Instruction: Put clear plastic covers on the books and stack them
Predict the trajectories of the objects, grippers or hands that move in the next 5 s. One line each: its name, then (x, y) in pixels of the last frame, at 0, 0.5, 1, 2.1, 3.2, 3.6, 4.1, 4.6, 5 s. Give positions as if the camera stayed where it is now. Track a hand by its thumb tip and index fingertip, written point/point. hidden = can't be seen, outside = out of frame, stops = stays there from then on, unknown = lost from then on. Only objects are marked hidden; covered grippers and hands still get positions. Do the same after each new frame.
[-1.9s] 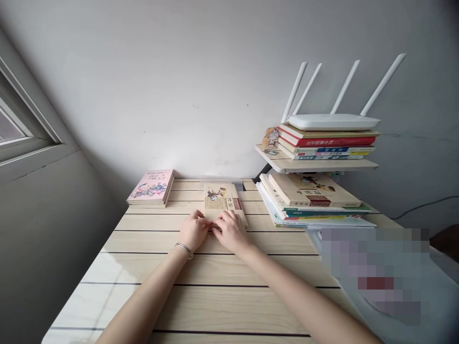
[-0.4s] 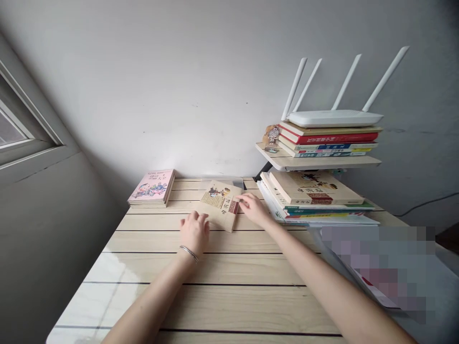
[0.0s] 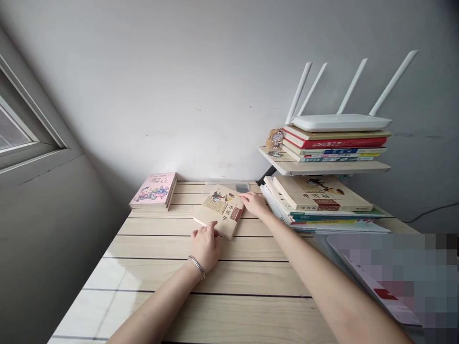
left hand: (215, 239)/(218, 224) (194, 220)/(198, 214) (201, 221)/(203, 222) (214, 231)/(207, 229) (203, 200)/(201, 202) (213, 203)/(206, 205) (213, 226)/(215, 221) (220, 239)/(224, 236) (205, 240)/(206, 236)
right hand: (243, 196)/(238, 196) (253, 225)/(246, 222) (213, 224)/(214, 225) (222, 198)/(227, 199) (233, 209)/(232, 208) (233, 209)/(232, 210) (241, 220)/(238, 219) (234, 235)/(230, 231) (247, 234)/(245, 234)

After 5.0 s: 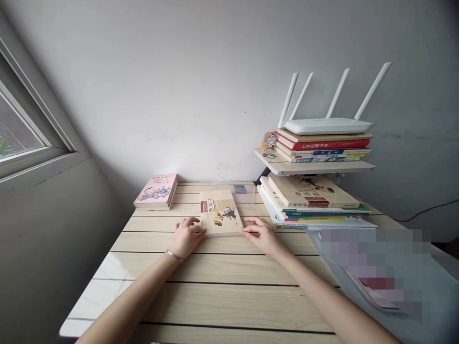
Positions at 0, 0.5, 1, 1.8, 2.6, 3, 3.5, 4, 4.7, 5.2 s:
beige illustrated book in clear cover: (221, 212) (222, 212) (219, 206) (163, 186) (156, 189) stops
left hand: (204, 235)/(205, 231) (211, 214)/(205, 215) (206, 213)/(203, 213) (148, 194)/(150, 192) (138, 209)/(138, 200) (136, 205)/(138, 200) (136, 205)/(139, 197) (136, 205)/(139, 197) (176, 194)/(170, 189) (211, 231)/(207, 219)
right hand: (243, 230)/(241, 230) (235, 222)/(237, 215) (234, 218)/(233, 216) (171, 190)/(172, 191) (163, 197)/(169, 189) (165, 203)/(163, 196) (167, 207)/(164, 196) (167, 206)/(164, 196) (195, 239)/(191, 224) (222, 230)/(219, 237)

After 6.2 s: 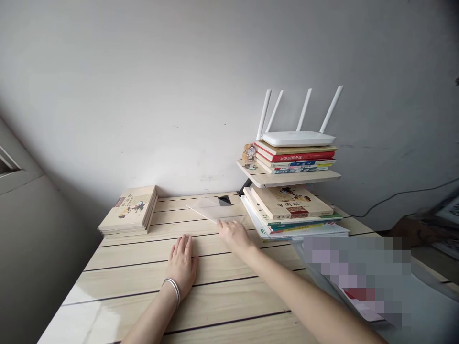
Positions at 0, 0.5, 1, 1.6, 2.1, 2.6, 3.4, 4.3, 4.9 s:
beige illustrated paperback book: (290, 201) (290, 201) (290, 202) (287, 196) (239, 217) (254, 273) (258, 266) stops
clear plastic book cover: (215, 209) (204, 228) (204, 228) (204, 228) (204, 228) (194, 233) (188, 235) (178, 237) (181, 234)
left hand: (192, 254)/(190, 238) (194, 253)/(194, 238) (204, 264)/(207, 249) (192, 262)/(199, 248) (177, 259)/(182, 254) (206, 270)/(201, 249) (191, 252)/(195, 255) (167, 249)/(178, 230) (201, 270)/(198, 247)
right hand: (224, 228)/(217, 223) (256, 221)/(246, 213) (299, 214)/(278, 206) (292, 204)/(283, 198) (238, 229)/(236, 224) (214, 267)/(208, 244) (208, 254)/(196, 240) (214, 257)/(204, 258) (253, 260)/(261, 253)

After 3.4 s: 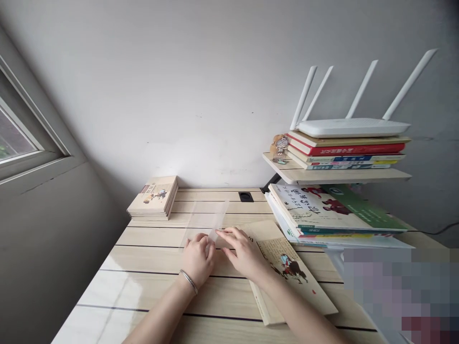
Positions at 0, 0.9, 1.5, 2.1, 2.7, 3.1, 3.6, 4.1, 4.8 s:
beige illustrated paperback book: (285, 268) (285, 268) (280, 269) (279, 267) (284, 267) (285, 231) (266, 244) (251, 247) (251, 249)
clear plastic book cover: (206, 226) (197, 227) (199, 224) (196, 224) (193, 225) (216, 258) (206, 251) (203, 244) (203, 243)
left hand: (210, 242)/(214, 245) (187, 235)/(197, 219) (218, 261)/(216, 238) (222, 260)/(216, 237) (222, 261)/(216, 238) (242, 278)/(240, 254) (227, 266)/(230, 242) (221, 262)/(224, 243) (220, 280)/(222, 245)
right hand: (227, 247)/(215, 231) (233, 250)/(223, 250) (276, 261)/(286, 255) (278, 258)/(284, 262) (284, 246)/(279, 237) (298, 217)/(291, 205) (277, 228)/(273, 218) (258, 234)/(256, 230) (257, 236)/(257, 239)

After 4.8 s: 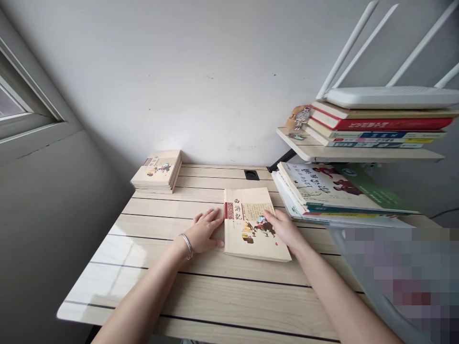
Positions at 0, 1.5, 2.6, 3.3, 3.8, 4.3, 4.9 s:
beige illustrated paperback book: (255, 222) (250, 222) (249, 227) (246, 243) (248, 248) (243, 263) (244, 257)
clear plastic book cover: (204, 216) (202, 217) (202, 213) (214, 215) (217, 213) (231, 211) (233, 207)
left hand: (222, 247)/(225, 217) (228, 261)/(224, 216) (219, 254)/(225, 217) (203, 223)/(198, 223) (209, 240)/(206, 227) (202, 224)/(200, 216) (204, 214)/(195, 210)
right hand: (261, 211)/(259, 213) (263, 212)/(262, 216) (260, 218)/(267, 210) (264, 211)/(267, 207) (251, 217)/(260, 218) (264, 236)/(275, 240) (258, 214)/(261, 216)

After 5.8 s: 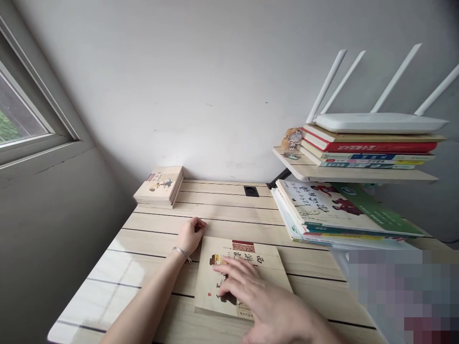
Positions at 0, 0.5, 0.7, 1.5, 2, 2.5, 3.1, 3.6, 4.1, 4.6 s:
clear plastic book cover: (234, 224) (235, 224) (235, 224) (239, 202) (236, 209) (235, 212) (231, 215) stops
left hand: (203, 230)/(204, 229) (202, 230)/(205, 228) (201, 231)/(206, 228) (207, 229)/(214, 222) (212, 226)/(209, 212) (212, 225)/(206, 209) (212, 222)/(212, 215) (214, 225)/(209, 206) (203, 238)/(208, 209) (210, 232)/(210, 209)
right hand: outside/(224, 302) (243, 330)/(225, 300) (243, 314)/(230, 295) unknown

